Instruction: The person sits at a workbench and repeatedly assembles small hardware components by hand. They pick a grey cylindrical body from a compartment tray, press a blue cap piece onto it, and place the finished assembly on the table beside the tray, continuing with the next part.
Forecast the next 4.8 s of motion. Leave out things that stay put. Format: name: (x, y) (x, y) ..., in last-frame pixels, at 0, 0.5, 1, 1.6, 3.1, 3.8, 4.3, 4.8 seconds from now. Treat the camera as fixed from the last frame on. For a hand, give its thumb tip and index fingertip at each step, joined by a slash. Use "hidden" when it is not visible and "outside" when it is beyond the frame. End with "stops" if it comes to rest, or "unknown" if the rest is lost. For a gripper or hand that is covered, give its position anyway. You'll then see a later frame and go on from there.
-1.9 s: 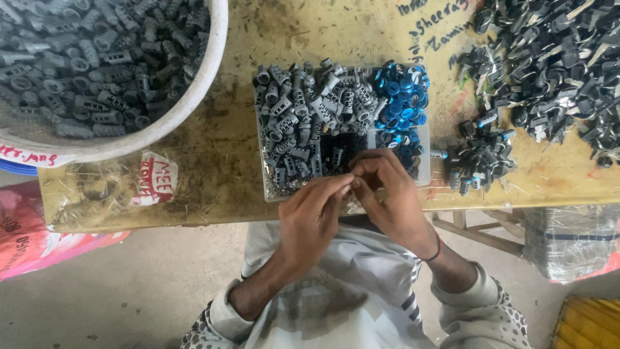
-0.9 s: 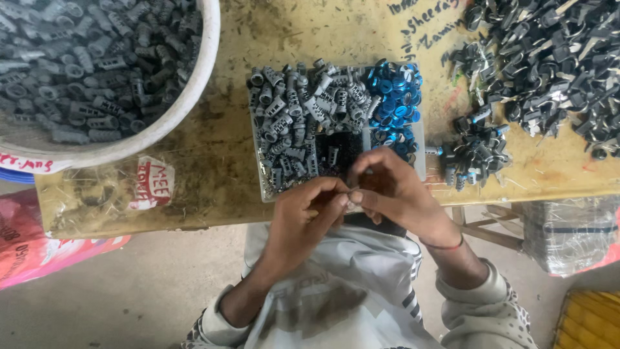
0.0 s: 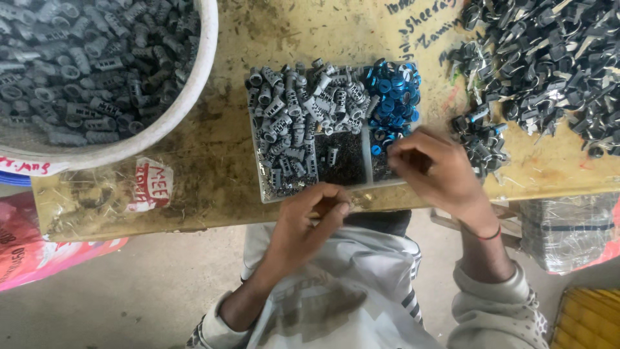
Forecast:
grey slotted lock cylinder: (331, 156) (331, 156) (331, 156) hidden (354, 205) hidden hidden hidden
left hand: (342, 209)/(345, 200) (341, 205)/(348, 201) (342, 212)/(342, 207) (353, 231)/(354, 228) (356, 224)/(351, 203) (339, 239)/(341, 227) (351, 258)/(356, 247) (386, 325)/(401, 320)
right hand: (393, 166)/(392, 158) (361, 213)/(364, 201) (362, 213)/(353, 208) (347, 158)/(347, 148) (356, 215)/(356, 194) (337, 166)/(339, 153) (368, 179)/(366, 161) (331, 195)/(319, 183)

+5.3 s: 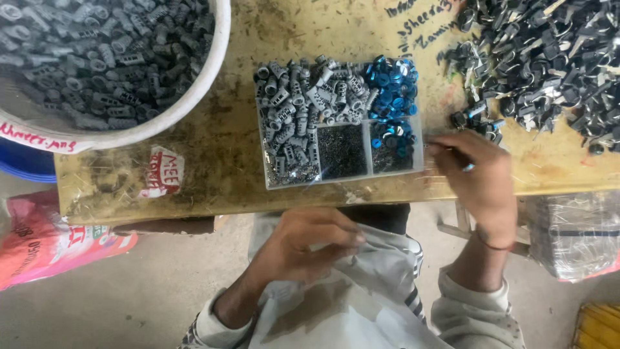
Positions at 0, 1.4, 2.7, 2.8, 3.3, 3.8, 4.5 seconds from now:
bunch of black-headed keys with lock cylinders: (477, 126) (477, 126) (464, 146) (475, 158) (424, 187) (432, 195) (475, 133)
grey slotted lock cylinder: hidden (361, 195) (348, 212) (350, 212) (387, 208) hidden hidden
shiny blue cap: hidden (365, 191) (358, 211) (360, 211) (398, 212) (403, 232) hidden
left hand: (355, 252)/(359, 245) (351, 214)/(361, 201) (351, 217)/(359, 201) (356, 217)/(363, 201) (387, 219)/(397, 196) (383, 238)/(409, 219) (292, 183)/(289, 177)
right hand: (436, 153)/(433, 137) (378, 191)/(372, 184) (510, 173)/(512, 168) (550, 164)/(549, 175) (441, 220)/(444, 202) (421, 243)/(408, 202) (417, 159)/(412, 149)

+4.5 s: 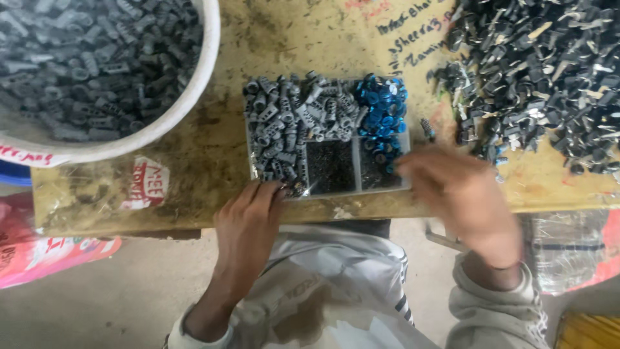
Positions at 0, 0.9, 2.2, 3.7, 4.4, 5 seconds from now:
left hand: (280, 195)/(278, 189) (301, 203)/(299, 191) (337, 206)/(342, 195) (339, 208)/(343, 200) (342, 246)/(344, 238) (344, 293)/(349, 287)
right hand: (405, 176)/(400, 165) (346, 183)/(346, 172) (354, 207)/(347, 202) (358, 203)/(364, 194) (356, 246)/(358, 241) (367, 231)/(367, 219)

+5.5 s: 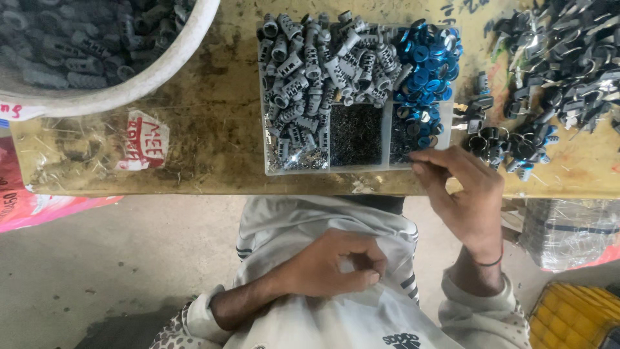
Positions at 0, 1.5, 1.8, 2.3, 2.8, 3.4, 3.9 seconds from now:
grey slotted lock cylinder: hidden (329, 141) (353, 187) (364, 189) (360, 200) hidden hidden
left hand: (371, 279)/(375, 275) (371, 264)/(375, 257) (352, 225)/(354, 221) (346, 222)/(348, 215) (346, 208)/(344, 206) (352, 200)/(351, 187) (360, 213)/(363, 205)
right hand: (421, 167)/(421, 156) (330, 161)/(337, 130) (358, 205)/(355, 176) (366, 198)/(380, 176) (362, 200)/(357, 185) (359, 201)/(358, 181) (422, 142)/(426, 131)

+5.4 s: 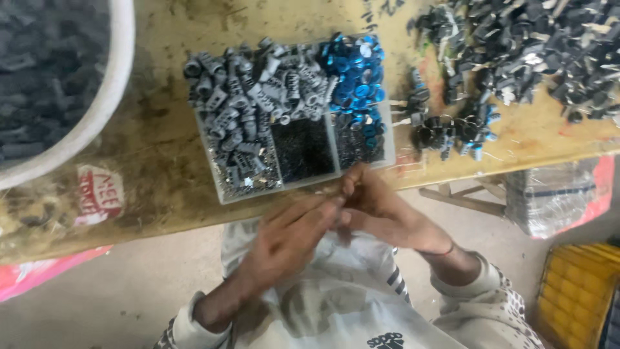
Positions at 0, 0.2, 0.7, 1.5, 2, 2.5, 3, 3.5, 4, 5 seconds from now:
bunch of black-headed keys with lock cylinders: (449, 124) (449, 124) (436, 125) (419, 171) (397, 203) (473, 200) (445, 118) stops
shiny blue cap: hidden hidden (336, 213) (374, 208) hidden hidden hidden hidden hidden hidden
left hand: (334, 227)/(342, 206) (342, 231)/(342, 211) (328, 221)/(334, 203) (361, 221)/(372, 188) (361, 231)/(374, 207) (370, 221)/(376, 183) (279, 178)/(277, 174) (269, 187)/(265, 175) (261, 192)/(254, 186) (306, 196)/(303, 175)
right hand: (345, 215)/(351, 196) (340, 221)/(339, 197) (443, 112)/(443, 103) (414, 200)/(422, 171) (406, 211)/(397, 177) (552, 213)/(562, 154) (362, 147)/(356, 140) (322, 164)/(316, 150) (317, 167)/(316, 153) (332, 192)/(325, 189)

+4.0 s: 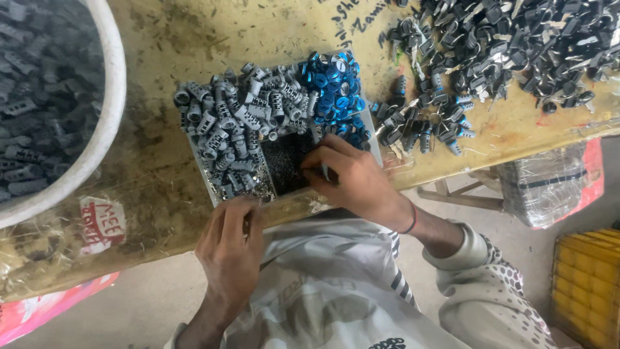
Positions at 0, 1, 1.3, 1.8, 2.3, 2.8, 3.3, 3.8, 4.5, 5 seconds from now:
left hand: (259, 207)/(252, 202) (302, 207)/(297, 187) (316, 211)/(317, 195) (315, 213)/(315, 200) (314, 224)/(315, 217) (320, 212)/(319, 205) (324, 211)/(326, 203) (324, 239)/(323, 231) (315, 233)/(313, 225) (313, 228)/(311, 228)
right hand: (311, 178)/(308, 165) (327, 200)/(320, 199) (337, 198)/(326, 199) (331, 211)/(329, 198) (352, 162)/(348, 151) (365, 156)/(364, 151) (341, 206)/(340, 200) (340, 231)/(329, 205) (331, 222)/(325, 204) (335, 205)/(316, 204)

